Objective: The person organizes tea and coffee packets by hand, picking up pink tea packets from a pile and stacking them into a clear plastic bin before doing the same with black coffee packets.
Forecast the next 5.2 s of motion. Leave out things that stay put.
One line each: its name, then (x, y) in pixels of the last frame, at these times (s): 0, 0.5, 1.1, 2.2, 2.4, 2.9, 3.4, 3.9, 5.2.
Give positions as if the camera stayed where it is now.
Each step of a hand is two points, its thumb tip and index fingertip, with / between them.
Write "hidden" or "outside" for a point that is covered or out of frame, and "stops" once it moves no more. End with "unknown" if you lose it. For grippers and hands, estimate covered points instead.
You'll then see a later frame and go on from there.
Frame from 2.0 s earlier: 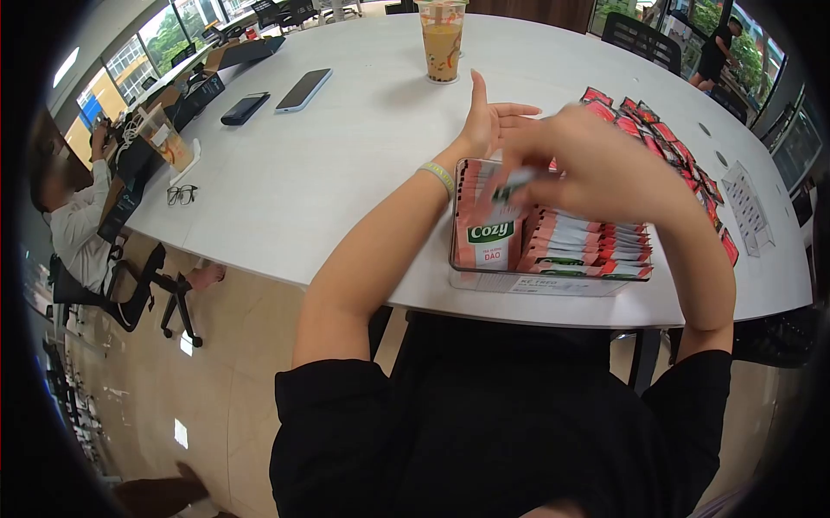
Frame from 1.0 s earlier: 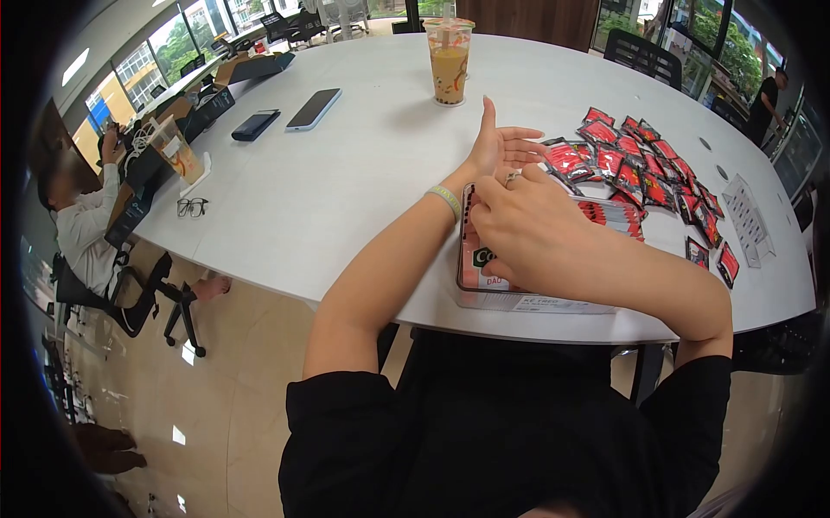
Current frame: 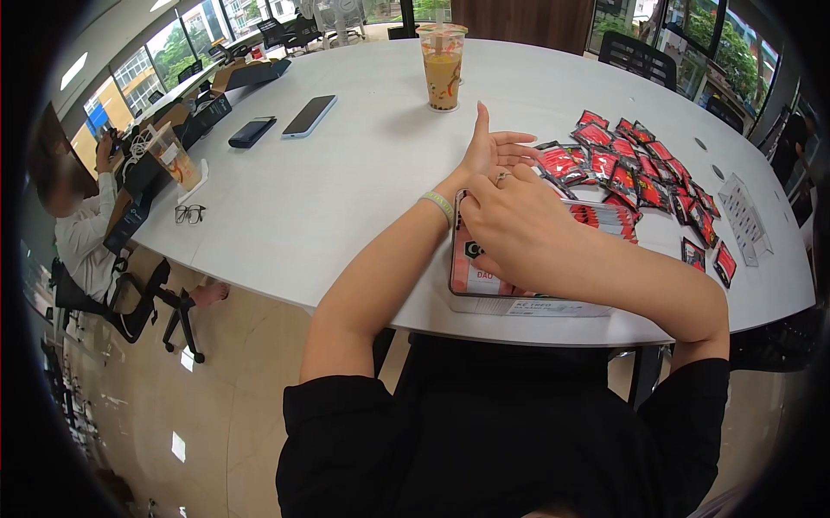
clear bin of pink tea packets: (542, 254) (542, 254) (542, 254) (542, 254) (542, 254) (542, 254) (542, 254) (542, 254) (539, 237)
pile of red and black coffee packets: (633, 168) (633, 168) (614, 160) (622, 172) (623, 172) (634, 171) (627, 171) (655, 179) (654, 176)
stack of red and black coffee packets: hidden hidden (544, 190) (544, 190) (544, 190) (544, 190) (527, 179) (519, 159) (514, 158)
left hand: (476, 100)/(533, 141) (475, 102)/(536, 142) (475, 102)/(533, 143) (480, 103)/(530, 140) (482, 103)/(531, 140) (539, 156)/(541, 156) (532, 179)/(522, 155) (535, 178)/(506, 134) (483, 304)/(465, 170)
right hand: (492, 255)/(488, 217) (488, 247)/(486, 202) (631, 153)/(641, 142) (670, 174)/(667, 162) (673, 168)/(671, 158) (652, 167)/(662, 171) (666, 158)/(671, 149) (593, 223)/(583, 178) (631, 186)/(627, 171)

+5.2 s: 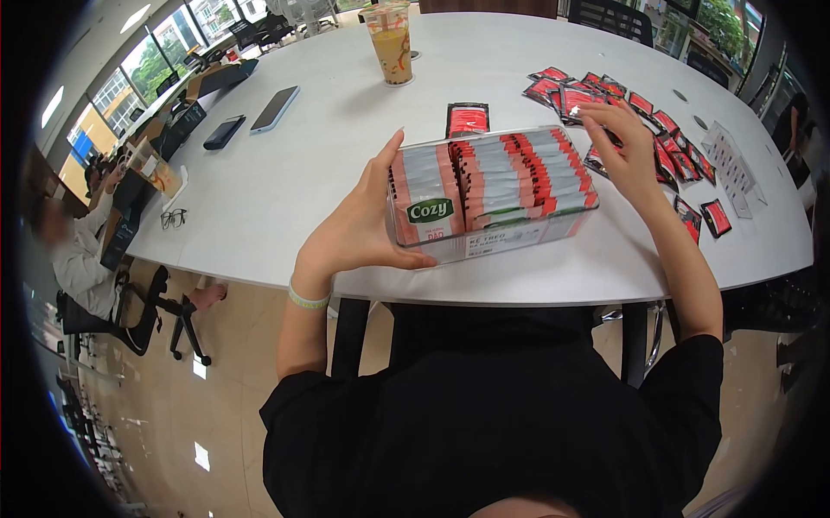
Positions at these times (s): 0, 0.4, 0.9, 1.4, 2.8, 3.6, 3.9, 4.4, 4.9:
clear bin of pink tea packets: (490, 194) (489, 189) (490, 187) (472, 185) (313, 155) stops
clear plastic bin with white backing: (735, 168) (735, 168) (735, 168) (735, 168) hidden (491, 210) (489, 217) (510, 193) (479, 205)
left hand: (431, 266)/(398, 135) (441, 263)/(400, 135) (441, 266)/(402, 137) (418, 256)/(383, 136) (272, 212)/(235, 165) unknown
right hand: (587, 132)/(581, 117) (458, 228)/(483, 138) (477, 184)/(478, 141) (527, 149)/(541, 78) (750, 170)/(757, 175) (584, 254)/(595, 244) (576, 254)/(586, 240) (542, 279)/(558, 252) (583, 128)/(576, 104)

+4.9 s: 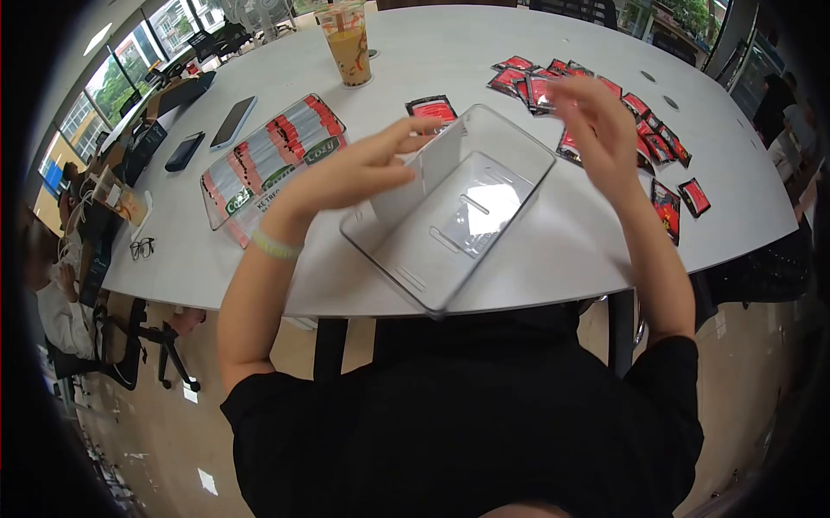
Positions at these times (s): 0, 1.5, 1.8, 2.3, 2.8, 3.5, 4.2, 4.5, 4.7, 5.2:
clear plastic bin with white backing: (450, 207) (467, 214) stops
stack of red and black coffee packets: (432, 113) (408, 108) (403, 106) (417, 100) (403, 106) (408, 101) (406, 101) (407, 102) (404, 101) (434, 107)
red and black coffee packet: hidden (508, 82) (441, 88) (430, 96) hidden hidden hidden hidden hidden hidden
red and black coffee packet: hidden hidden hidden (524, 99) (475, 85) hidden hidden hidden hidden hidden
red and black coffee packet: hidden hidden (563, 97) (563, 97) (563, 97) (560, 97) (478, 117) (462, 125) (464, 117) (452, 102)
left hand: (424, 183)/(432, 137) (415, 96)/(412, 96) (402, 84)/(419, 92) (435, 98)/(438, 106) (424, 96)/(425, 99) (434, 115)/(418, 90) (432, 104)/(422, 95) (435, 113)/(430, 105) (430, 108)/(427, 106) (458, 141)/(447, 108)
right hand: (556, 120)/(547, 95) (523, 96)/(517, 77) (467, 90)/(469, 82) (452, 108)/(469, 113) (482, 96)/(479, 92) (533, 95)/(546, 69) (494, 98)/(476, 81) (469, 111)/(455, 93) (473, 111)/(461, 94) (451, 112)/(458, 63)

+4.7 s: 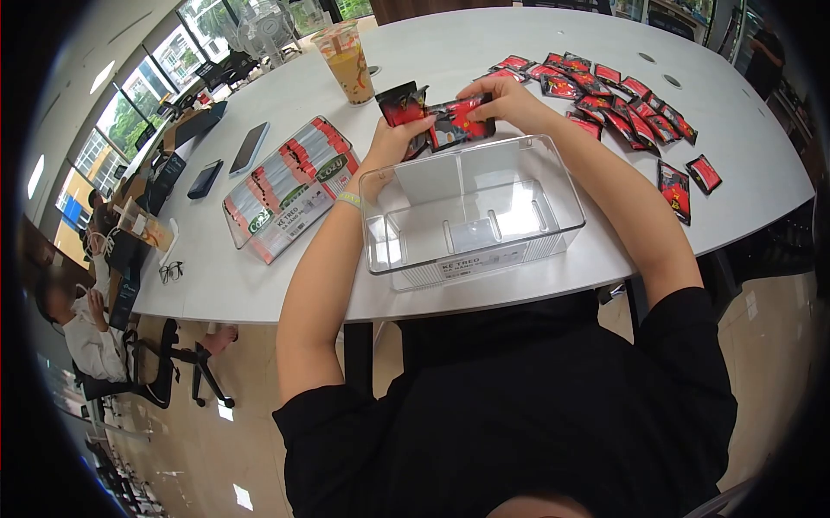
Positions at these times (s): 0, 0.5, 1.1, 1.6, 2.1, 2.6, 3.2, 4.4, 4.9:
stack of red and black coffee packets: (405, 114) (434, 115) (422, 109) (423, 111) (424, 114) (352, 89) (376, 205) (437, 156) (438, 192)
red and black coffee packet: (460, 123) (447, 110) (426, 109) (427, 114) (428, 115) (375, 87) (381, 208) (436, 157) (438, 192)
left hand: (429, 118)/(426, 116) (458, 146)/(446, 116) (443, 128)/(411, 96) (441, 121)/(417, 100) (437, 134)/(430, 116) (409, 96)/(404, 74) (394, 210)/(381, 174) (427, 138)/(423, 133) (355, 101)/(388, 102)
right hand: (470, 116)/(457, 101) (449, 119)/(450, 71) (436, 126)/(434, 65) (443, 134)/(440, 87) (446, 143)/(432, 116) (438, 107)/(430, 91) (437, 228)/(445, 208) (556, 101)/(565, 88) (581, 143)/(573, 128)

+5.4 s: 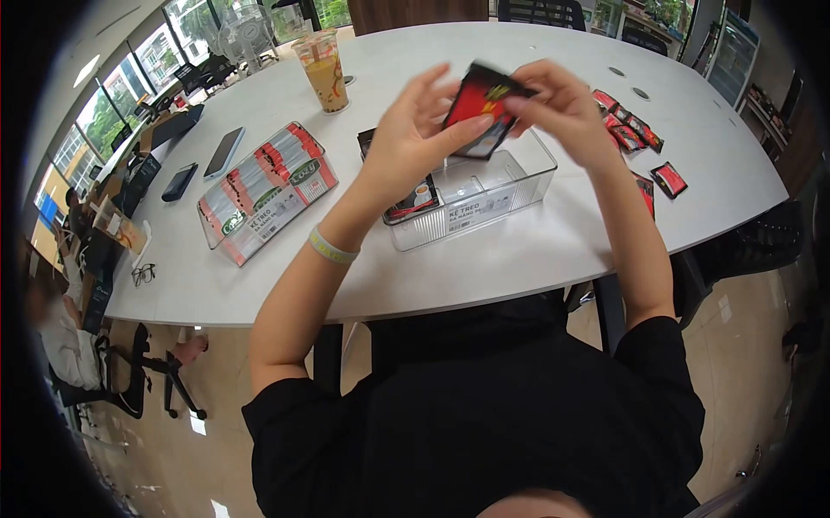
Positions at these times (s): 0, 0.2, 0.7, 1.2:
red and black coffee packet: (484, 110) (457, 138) (426, 127) (415, 119)
red and black coffee packet: hidden hidden (534, 80) (430, 126)
left hand: (481, 116)/(462, 79) (459, 119)/(467, 123) (411, 95)/(443, 98) (389, 82)/(462, 99)
right hand: (517, 105)/(508, 85) (526, 91)/(519, 87) (548, 98)/(545, 87) (443, 193)/(437, 149)

